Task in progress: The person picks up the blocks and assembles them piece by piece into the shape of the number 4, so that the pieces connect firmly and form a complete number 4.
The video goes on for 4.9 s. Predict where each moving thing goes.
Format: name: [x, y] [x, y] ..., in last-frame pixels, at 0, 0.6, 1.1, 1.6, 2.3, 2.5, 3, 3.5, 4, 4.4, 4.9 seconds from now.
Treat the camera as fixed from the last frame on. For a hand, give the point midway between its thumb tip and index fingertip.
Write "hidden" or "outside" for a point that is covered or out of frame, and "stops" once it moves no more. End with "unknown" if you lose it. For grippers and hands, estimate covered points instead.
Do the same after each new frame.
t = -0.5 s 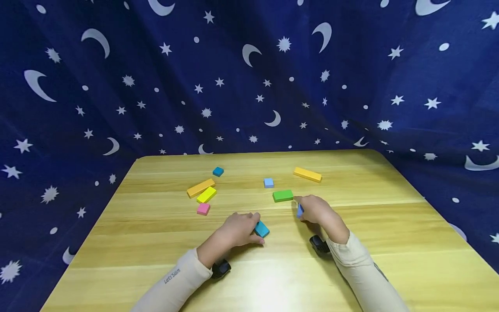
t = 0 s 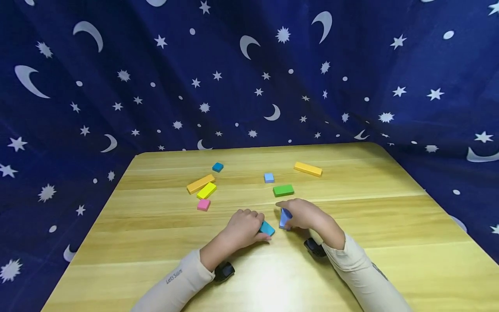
teal rectangular block: [266, 228] [269, 228] [265, 233] [268, 243] [268, 243] [268, 243] [268, 243] [268, 244] stops
light blue rectangular block: [285, 218] [284, 220] [285, 219] [270, 216] [265, 219] [265, 219] [265, 220] stops
left hand: [270, 234] [273, 235] [272, 241] [274, 251] [276, 252] stops
right hand: [287, 218] [290, 224] [289, 222] [279, 220] [275, 223] stops

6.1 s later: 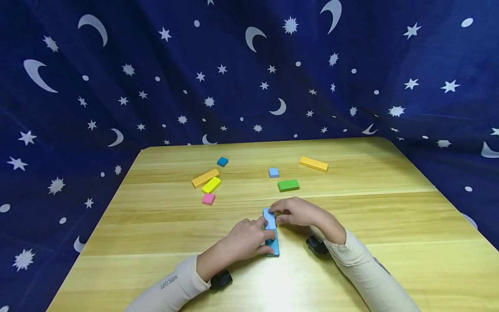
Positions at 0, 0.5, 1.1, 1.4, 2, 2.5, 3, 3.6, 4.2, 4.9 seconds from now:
small light blue square block: [274, 172] [274, 172] [274, 172] [273, 171] [270, 177] [268, 183] [267, 192] [267, 203] stops
right hand: [278, 218] [272, 188] [274, 170] [277, 172] [275, 178] [272, 184] [272, 194] [272, 205] stops

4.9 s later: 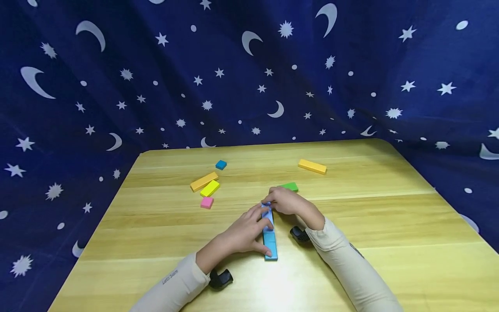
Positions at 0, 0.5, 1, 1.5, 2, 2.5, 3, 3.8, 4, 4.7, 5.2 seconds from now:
green rectangular block: [289, 187] [289, 187] [289, 187] [282, 190] [283, 196] [281, 206] stops
right hand: [271, 206] [272, 206] [272, 206] [283, 190] [290, 197] [288, 207] [285, 209] stops

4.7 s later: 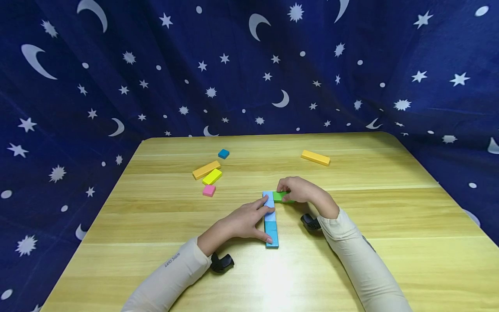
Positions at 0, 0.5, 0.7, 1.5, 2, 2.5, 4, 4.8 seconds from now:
long orange block: [316, 158] [316, 158] [316, 158] [316, 158] [316, 158] [315, 156] [274, 172] [268, 174]
right hand: [287, 198] [287, 199] [287, 199] [290, 189] [299, 181] [308, 164] [282, 176] [276, 178]

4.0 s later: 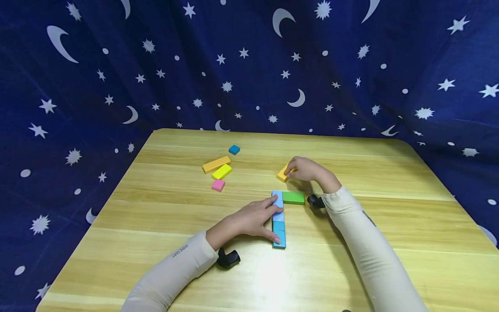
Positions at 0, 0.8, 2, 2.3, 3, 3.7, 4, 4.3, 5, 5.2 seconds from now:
long orange block: [285, 172] [280, 173] [277, 178] stops
right hand: [292, 177] [287, 178] [283, 183] stops

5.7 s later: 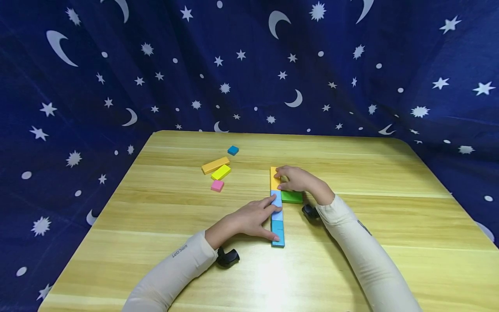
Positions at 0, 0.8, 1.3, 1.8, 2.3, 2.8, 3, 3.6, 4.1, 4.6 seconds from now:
right hand: [282, 183] [283, 191] [284, 198] [284, 205] [283, 207] unknown

